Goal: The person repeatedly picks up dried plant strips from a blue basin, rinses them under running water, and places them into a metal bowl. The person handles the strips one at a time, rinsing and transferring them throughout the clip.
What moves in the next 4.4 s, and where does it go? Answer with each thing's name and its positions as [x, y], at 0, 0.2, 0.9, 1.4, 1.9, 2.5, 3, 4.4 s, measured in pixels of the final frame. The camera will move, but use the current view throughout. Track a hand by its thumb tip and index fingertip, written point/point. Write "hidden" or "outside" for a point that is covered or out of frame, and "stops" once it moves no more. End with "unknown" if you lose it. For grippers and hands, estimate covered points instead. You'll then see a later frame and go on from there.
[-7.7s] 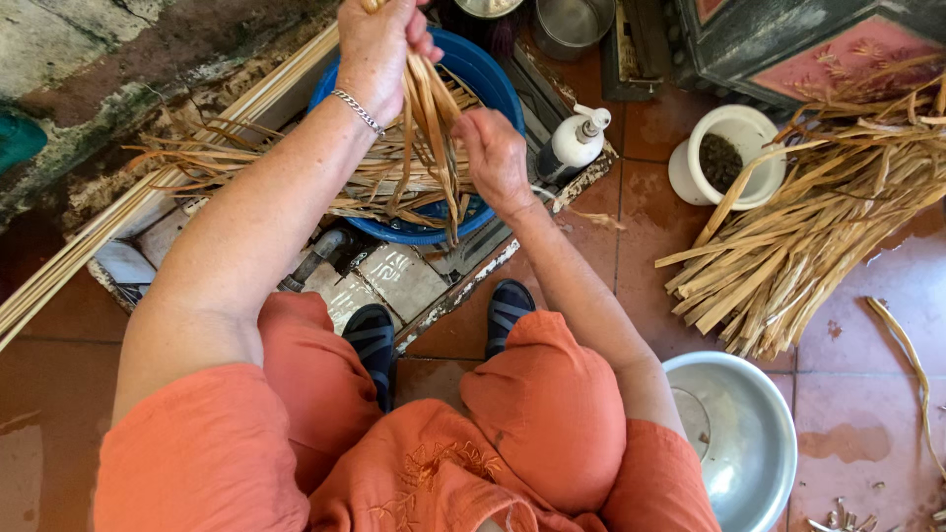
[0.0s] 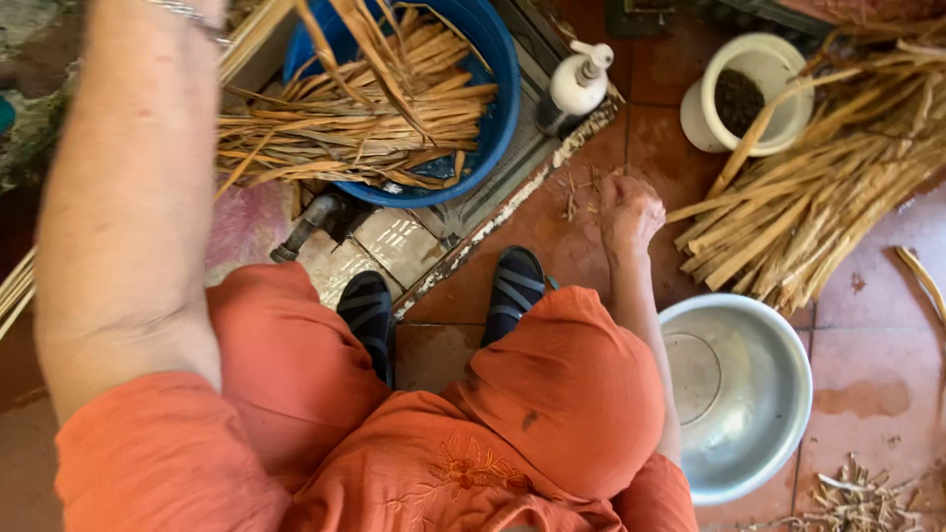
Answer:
twisted bunch of dried plant strips: hidden hidden [641, 155] [701, 372] [699, 352] stops
right hand: [604, 174]/[611, 173] [481, 147]/[542, 27] [774, 273]/[800, 233] [796, 458]/[797, 457] [763, 398]/[804, 365] [478, 126]/[468, 94] [442, 233]/[429, 190] [474, 85]/[444, 98]

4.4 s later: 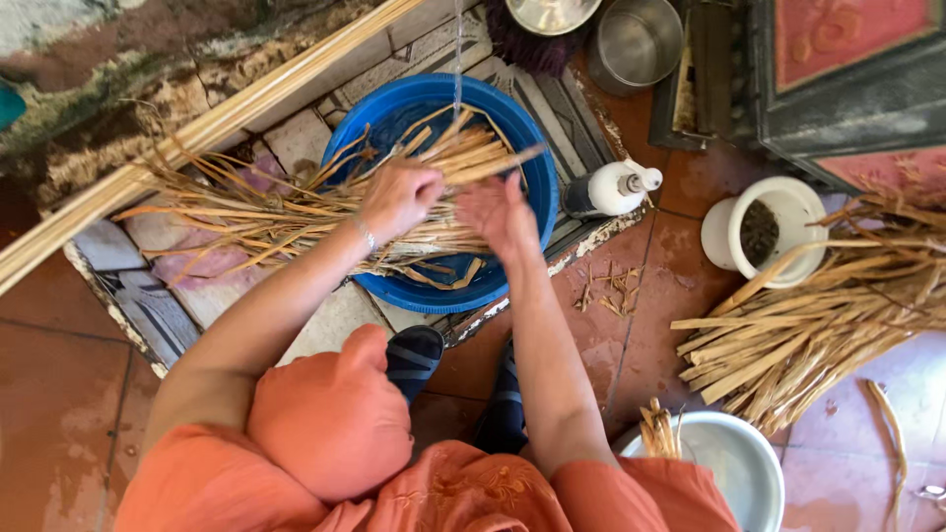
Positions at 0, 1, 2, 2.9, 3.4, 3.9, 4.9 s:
small bunch of long dried plant strips: [480, 168] [528, 184] [622, 250] [489, 294] [524, 218] [519, 230] [578, 194]
left hand: [437, 186]/[436, 191] [535, 194]/[520, 214] [494, 288]/[476, 282] [441, 205]/[442, 202] [456, 241]/[459, 227] [528, 196]/[519, 199] [486, 244]/[470, 256]
right hand: [517, 177]/[480, 176] [579, 143]/[564, 145] [822, 205]/[820, 204] [539, 228]/[523, 229] [572, 176]/[562, 164] [546, 178]/[522, 171] [778, 126]/[757, 109]

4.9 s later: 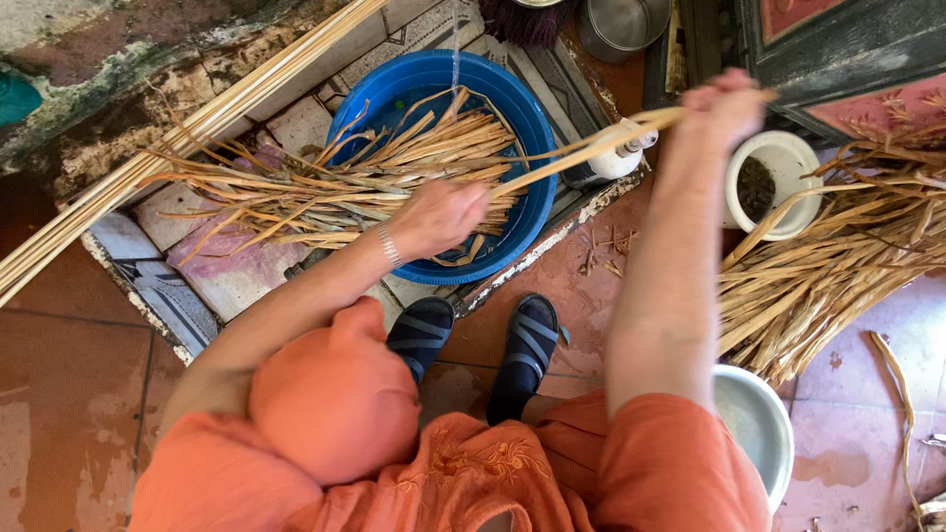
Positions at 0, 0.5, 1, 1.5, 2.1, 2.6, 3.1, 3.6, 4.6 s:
white and dark pump bottle: [613, 154] [613, 154] [609, 147] [709, 103] [742, 118] stops
small bunch of long dried plant strips: [569, 158] [575, 196] [575, 207] [635, 169] [631, 192] [486, 208] [463, 146] [449, 164] [564, 160]
left hand: [483, 202]/[469, 215] [379, 197]/[388, 177] [405, 203]/[404, 194] [422, 202]/[422, 174] [418, 171]/[415, 170] [422, 139]/[424, 133] [438, 187]/[444, 185] [464, 76]/[469, 85] [491, 214]/[483, 221]
right hand: [755, 89]/[735, 73] [657, 117]/[658, 132] [644, 127]/[648, 126] [798, 69]/[790, 76] [794, 118]/[789, 112] [538, 103]/[514, 111] [500, 75]/[487, 80] [477, 66]/[452, 64] [696, 93]/[678, 88]

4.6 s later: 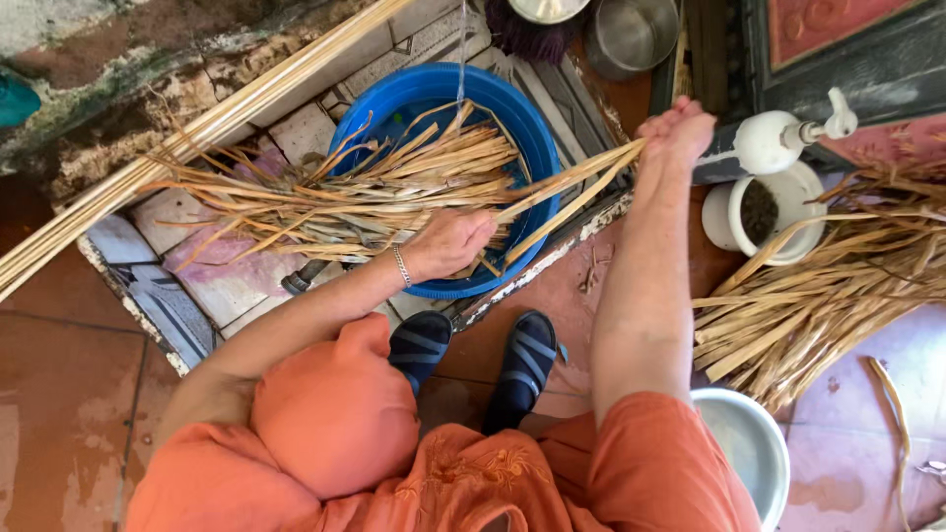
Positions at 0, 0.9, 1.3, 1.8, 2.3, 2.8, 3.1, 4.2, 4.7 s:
small bunch of long dried plant strips: [569, 180] [589, 217] [543, 258] [493, 231] [469, 184] [491, 170] [526, 156] [590, 119] [474, 202]
large loose pile of dried plant strips: [377, 195] [377, 195] [377, 195] [377, 195] [377, 195] [377, 195] [377, 195] [377, 195] [403, 202]
left hand: [495, 238]/[486, 244] [444, 207]/[445, 200] [435, 175]/[433, 165] [403, 143]/[405, 123] [480, 100]/[480, 103] [498, 123]/[487, 135] [515, 160]/[508, 178] [419, 222]/[415, 154] [410, 242]/[435, 203]
right hand: [704, 113]/[687, 108] [718, 93]/[682, 107] [565, 149]/[552, 161] [510, 118]/[494, 125] [497, 86]/[474, 81] [533, 84]/[521, 85] [585, 77]/[578, 78] [687, 67]/[666, 59] [462, 233]/[456, 214]

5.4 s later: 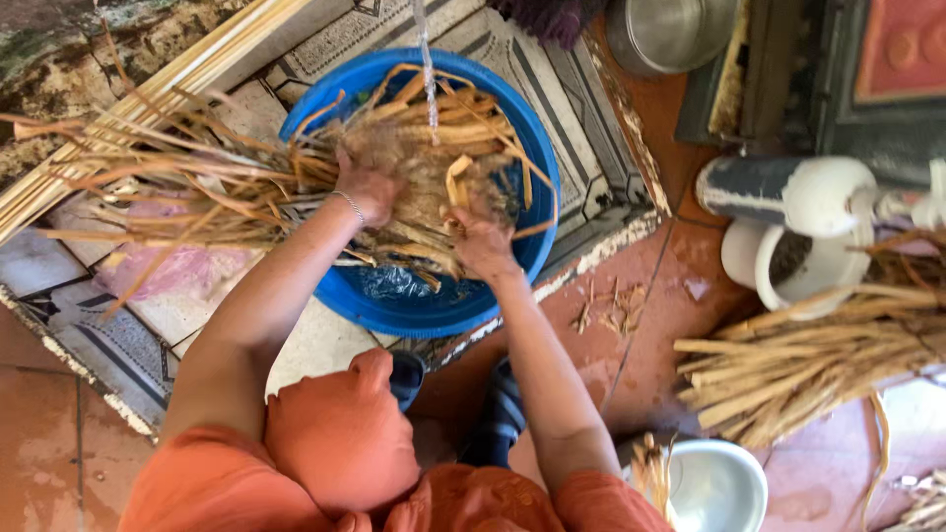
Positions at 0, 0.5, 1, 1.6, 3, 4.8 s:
small bunch of long dried plant strips: [460, 185] [588, 202] [670, 208] [695, 366] [715, 520] hidden
large loose pile of dried plant strips: [377, 180] [362, 141] stops
left hand: [392, 210]/[412, 176] [562, 237]/[565, 203] [464, 159]/[472, 140] [489, 218]/[485, 200] [412, 198]/[416, 181] [722, 257]/[689, 253]
right hand: [456, 226]/[452, 202] [747, 131]/[678, 165] [899, 279]/[871, 289] [820, 466]/[825, 450] [676, 442]/[721, 419] outside/[921, 110]

